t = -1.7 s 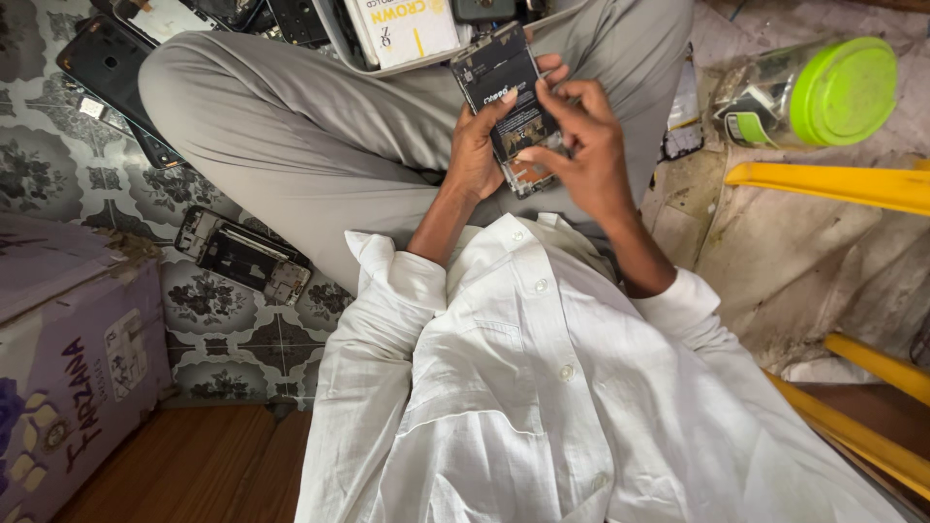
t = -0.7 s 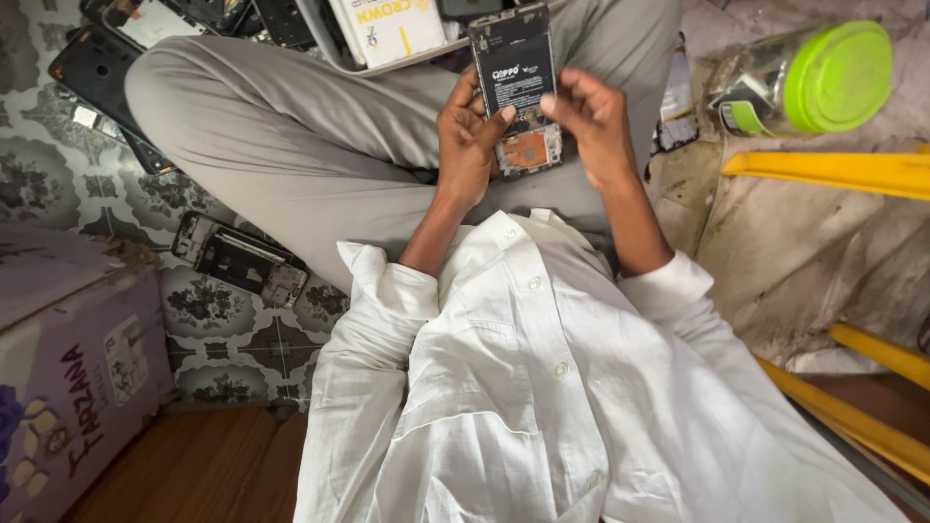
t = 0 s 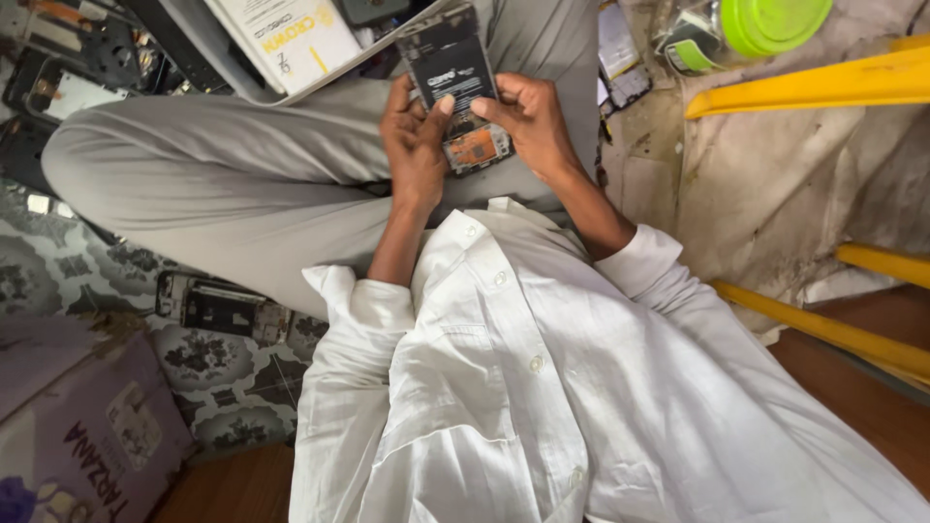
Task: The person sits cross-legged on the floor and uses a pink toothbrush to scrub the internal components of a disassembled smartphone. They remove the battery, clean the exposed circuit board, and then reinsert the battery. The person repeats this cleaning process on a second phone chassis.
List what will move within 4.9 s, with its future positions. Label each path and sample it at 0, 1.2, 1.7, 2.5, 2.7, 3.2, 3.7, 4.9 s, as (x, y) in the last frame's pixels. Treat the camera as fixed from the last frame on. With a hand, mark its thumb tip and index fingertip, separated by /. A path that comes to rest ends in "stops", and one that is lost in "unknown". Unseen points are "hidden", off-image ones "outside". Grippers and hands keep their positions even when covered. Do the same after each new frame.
open phone with black battery and orange patch: (455, 90) (267, 238) (226, 332) (208, 308) stops
silver phone chassis: (616, 46) (616, 46) (616, 46) (616, 46) (634, 41) (619, 45) (651, 45) (424, 97)
white battery with yellow edges: (615, 39) (615, 39) (615, 39) (615, 39) (633, 37) (617, 40) (653, 36) (422, 86)
left hand: (449, 99)/(435, 69) (272, 256)/(228, 232) (224, 342)/(200, 342) (187, 363)/(171, 370) (156, 280)/(119, 286) (220, 164)/(175, 151) (426, 128)/(422, 62) (346, 65)/(449, 39)
right hand: (474, 103)/(470, 92) (458, 118)/(448, 111) (478, 104)/(471, 101) (644, 50)/(656, 28) (618, 65)/(652, 27) (603, 75)/(645, 36) (624, 88)/(690, 44) (608, 139)/(613, 128)

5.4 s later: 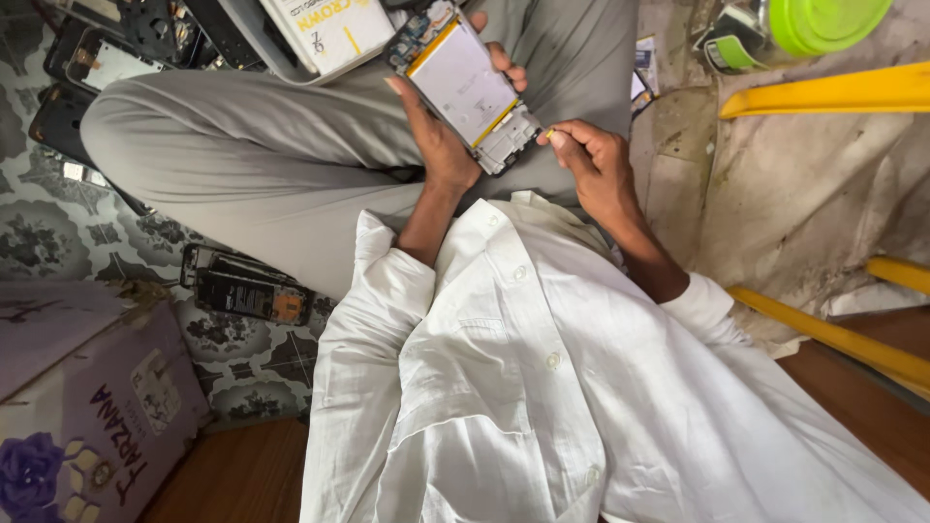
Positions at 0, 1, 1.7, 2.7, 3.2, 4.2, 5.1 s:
silver phone chassis: (465, 87) (491, 105) (505, 121) (503, 119) (479, 100) (485, 102) (440, 89)
white battery with yellow edges: (461, 81) (491, 99) (508, 116) (521, 121) (723, 126) (671, 166) (671, 166)
small yellow screwdriver: (548, 135) (526, 114) (525, 58) (539, 81) (615, 126) (703, 178) (703, 178)
pink toothbrush: (637, 211) (637, 211) (637, 211) (637, 211) (637, 211) (637, 211) (535, 74)
left hand: (386, 79)/(478, 19) (413, 90)/(503, 46) (469, 69)/(538, 98) (459, 69)/(532, 88) (430, 48)/(519, 47) (437, 50)/(527, 44) (366, 57)/(453, 16)
right hand: (554, 134)/(542, 141) (545, 123)/(532, 131) (536, 55)/(543, 55) (541, 105)/(554, 78) (749, 124)/(753, 128) (688, 186)/(700, 178) (549, 108)/(548, 76)

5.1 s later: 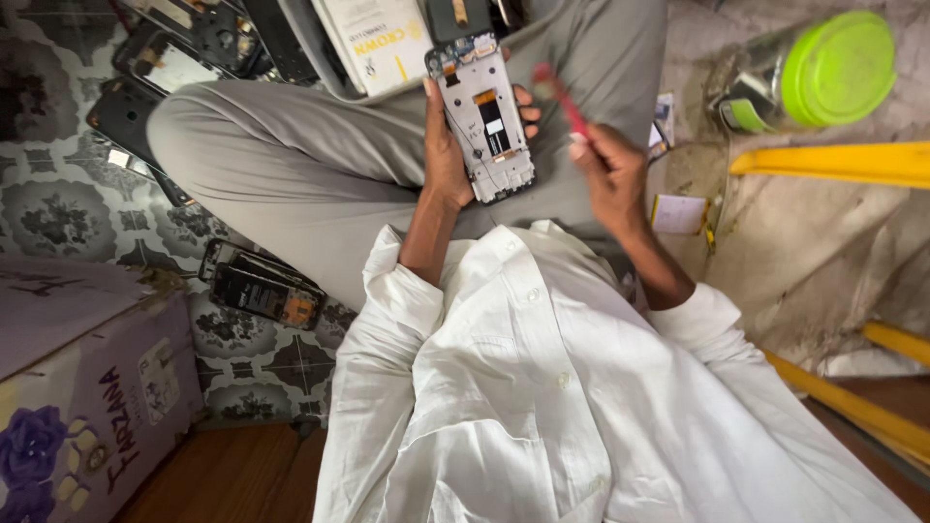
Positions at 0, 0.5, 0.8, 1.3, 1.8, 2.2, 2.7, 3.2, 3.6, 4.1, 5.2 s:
silver phone chassis: (481, 118) (471, 104) (474, 98) (465, 93) (466, 102) (467, 93) (463, 105) (458, 105) (460, 105) (463, 107) (420, 79)
pink toothbrush: (570, 113) (517, 96) (498, 74) (468, 70) (481, 54) (454, 92) (480, 61) (475, 80) (480, 67) (461, 81) (453, 140)
left hand: (420, 82)/(500, 55) (406, 79)/(483, 39) (409, 77)/(482, 38) (406, 80)/(477, 35) (406, 81)/(477, 36) (407, 83)/(477, 38) (405, 88)/(478, 51) (398, 91)/(470, 42) (399, 92)/(470, 50) (400, 90)/(473, 42) (343, 77)/(407, 9)
right hand: (577, 145)/(580, 116) (541, 134)/(543, 107) (529, 121)/(532, 97) (495, 120)/(505, 110) (493, 119)/(503, 118) (481, 135)/(492, 128) (494, 126)/(504, 128) (499, 128)/(508, 120) (497, 132)/(510, 137) (492, 132)/(502, 124) (497, 179)/(500, 165)

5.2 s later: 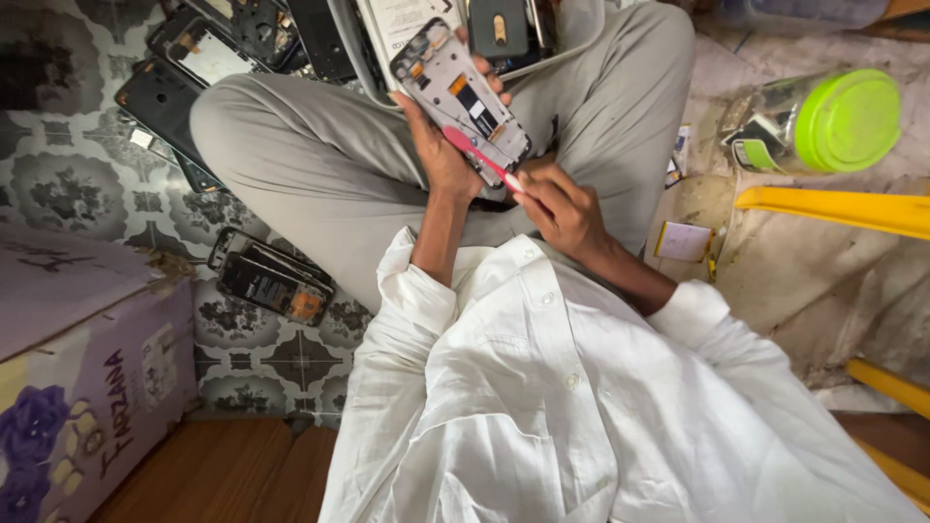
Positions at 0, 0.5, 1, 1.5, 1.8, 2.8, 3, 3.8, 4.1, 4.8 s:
silver phone chassis: (461, 102) (433, 97) (433, 99) (435, 102) (439, 101) (484, 120) (474, 116) (478, 119) (475, 122) (459, 107)
pink toothbrush: (487, 163) (508, 195) (523, 175) (526, 144) (516, 185) (517, 95) (527, 130) (513, 150) (526, 146) (526, 203)
left hand: (388, 95)/(455, 34) (358, 104)/(414, 31) (358, 109)/(411, 33) (368, 114)/(420, 40) (365, 111)/(419, 41) (415, 103)/(488, 55) (412, 93)/(486, 52) (417, 90)/(496, 52) (413, 92)/(489, 54) (385, 97)/(462, 40)
right hand: (523, 201)/(528, 189) (545, 215)/(551, 209) (543, 205)/(549, 200) (546, 188)/(553, 190) (550, 204)/(553, 198) (545, 138)/(549, 122) (551, 153)/(555, 142) (540, 180)/(543, 170) (551, 179)/(554, 165) (562, 225)/(562, 214)

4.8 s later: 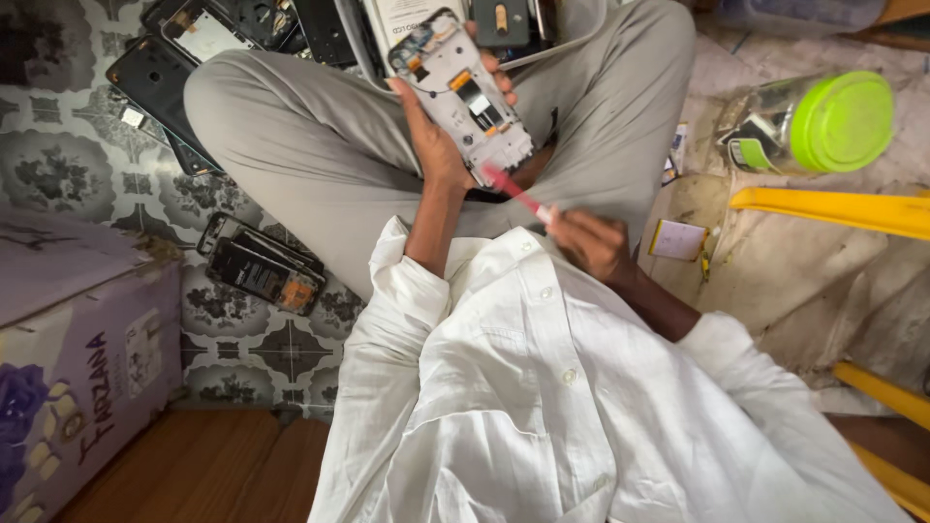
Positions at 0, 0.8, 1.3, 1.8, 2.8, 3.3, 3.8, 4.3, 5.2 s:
silver phone chassis: (461, 97) (459, 100) (464, 96) (460, 97) (496, 117) (506, 127) stops
pink toothbrush: (523, 199) (540, 187) (520, 202) (549, 160) (545, 116) (530, 99) (509, 122) (521, 108) (547, 88)
left hand: (385, 83)/(465, 29) (385, 87)/(465, 31) (388, 89)/(466, 30) (392, 87)/(465, 32) (431, 92)/(512, 57) (446, 101)/(516, 62) (455, 95)/(539, 79) (459, 97)/(545, 87) (453, 96)/(535, 86)
right hand: (559, 222)/(560, 211) (568, 215)/(569, 205) (557, 220)/(557, 213) (568, 196)/(574, 180) (567, 161)/(572, 142) (560, 144)/(565, 132) (537, 160)/(545, 152) (538, 154)/(546, 141) (560, 147)/(564, 145)

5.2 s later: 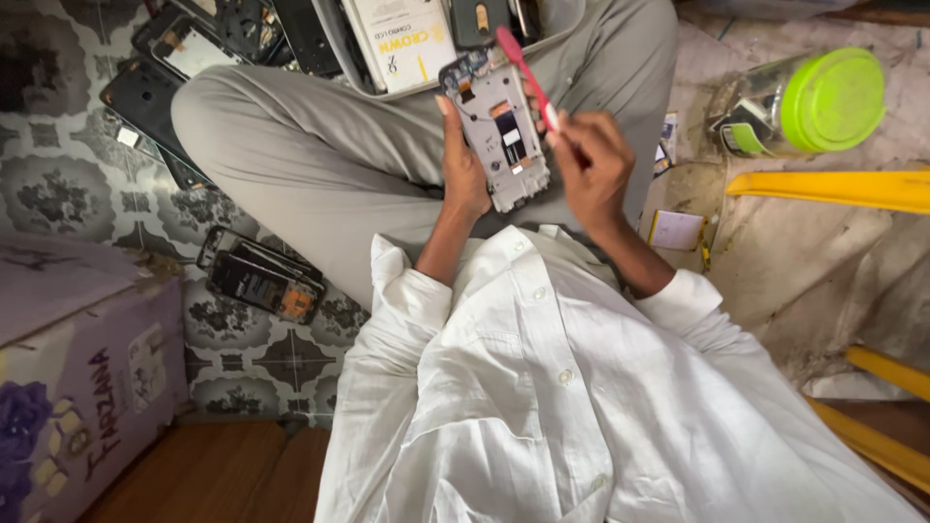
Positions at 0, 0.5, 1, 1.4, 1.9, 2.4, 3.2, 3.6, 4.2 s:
silver phone chassis: (496, 128) (495, 124) (464, 104) (447, 96) (435, 96) (434, 95) (436, 109) (448, 107) (456, 107)
pink toothbrush: (533, 87) (508, 109) (502, 182) (494, 172) (527, 165) (527, 165) (516, 148) (531, 114) (517, 138)
left hand: (440, 100)/(522, 86) (424, 98)/(512, 77) (399, 85)/(473, 47) (379, 86)/(444, 40) (363, 95)/(425, 43) (363, 98)/(426, 40) (368, 109)/(422, 49) (379, 103)/(455, 59) (396, 101)/(466, 60)
right hand: (550, 145)/(553, 143) (534, 160)/(538, 150) (522, 206)/(526, 192) (525, 210)/(527, 194) (547, 203)/(549, 197) (556, 191)/(560, 185) (540, 190)/(542, 178) (551, 161)/(556, 147) (540, 165)/(543, 147)

